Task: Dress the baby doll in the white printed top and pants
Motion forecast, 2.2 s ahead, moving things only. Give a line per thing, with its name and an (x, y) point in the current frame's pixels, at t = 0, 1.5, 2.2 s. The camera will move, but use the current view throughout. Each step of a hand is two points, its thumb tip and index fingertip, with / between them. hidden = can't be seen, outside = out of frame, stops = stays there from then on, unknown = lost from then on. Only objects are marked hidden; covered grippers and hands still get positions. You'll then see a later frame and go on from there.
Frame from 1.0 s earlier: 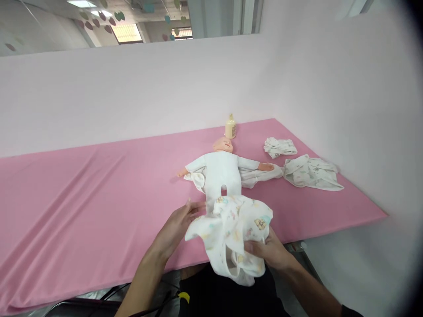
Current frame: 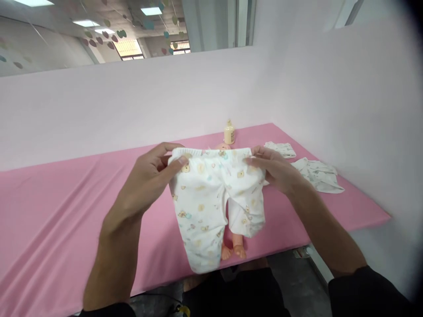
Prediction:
white printed baby pants: (217, 198) (233, 202) (221, 207)
left hand: (190, 159)/(190, 155) (225, 220)/(224, 185) (231, 235)/(236, 219)
right hand: (245, 161)/(250, 161) (243, 158)/(250, 148) (231, 139)/(234, 135)

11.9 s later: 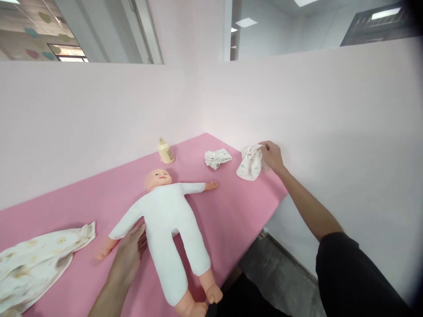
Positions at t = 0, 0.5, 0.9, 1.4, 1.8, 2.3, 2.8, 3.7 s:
white top with green prints: (251, 163) (210, 231) (199, 211) (164, 225) (162, 219) (160, 230) (203, 202) (155, 292)
left hand: (145, 223)/(145, 222) (215, 216)/(205, 193) (161, 212)/(155, 212) (128, 200)/(132, 185) (80, 216)/(77, 200) (109, 201)/(130, 190) (208, 242)/(194, 214) (109, 293)/(122, 265)
right hand: (263, 148)/(258, 146) (214, 172)/(202, 174) (220, 169)/(214, 171) (194, 275)/(190, 223) (224, 179)/(217, 177) (198, 218)/(195, 175) (193, 173)/(194, 165) (169, 285)/(167, 280)

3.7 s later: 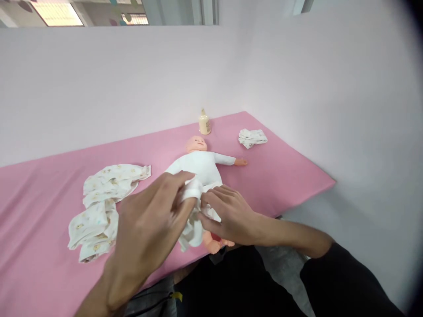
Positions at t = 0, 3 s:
white top with green prints: (196, 211) (152, 219)
left hand: (179, 190)/(186, 178) (191, 165)/(190, 174)
right hand: (207, 209)/(206, 205) (209, 159)/(208, 166)

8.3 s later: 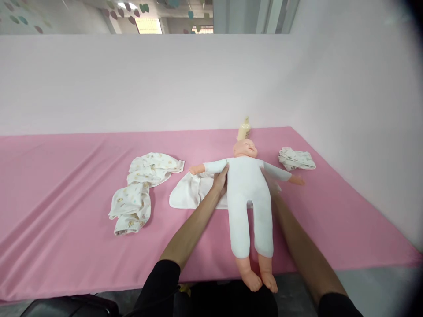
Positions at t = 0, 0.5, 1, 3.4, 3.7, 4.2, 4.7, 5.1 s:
left hand: (230, 164)/(232, 166) (230, 167)/(229, 167) (226, 171)/(223, 170) (190, 171)/(185, 175) (189, 162)/(186, 170) (200, 168)/(192, 170) (192, 163)/(190, 175) (193, 165)/(188, 166)

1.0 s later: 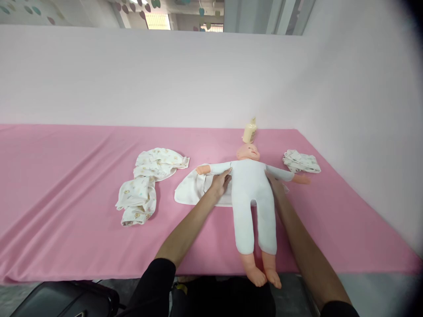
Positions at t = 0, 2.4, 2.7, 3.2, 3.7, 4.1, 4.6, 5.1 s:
white top with green prints: (199, 188) (206, 188) (207, 188) (208, 189) (209, 189) (209, 188) (208, 188) (215, 185)
left hand: (232, 169)/(229, 168) (196, 167)/(191, 171) (196, 158)/(192, 166) (206, 165)/(198, 166) (199, 160)/(196, 171) (200, 162)/(195, 163) (212, 162)/(204, 166) (226, 176)/(219, 174)
right hand: (265, 171)/(265, 176) (213, 171)/(213, 165) (214, 171)/(214, 167) (214, 171)/(215, 162) (214, 171)/(214, 163) (213, 171)/(214, 162) (213, 168)/(215, 155) (225, 159)/(222, 160)

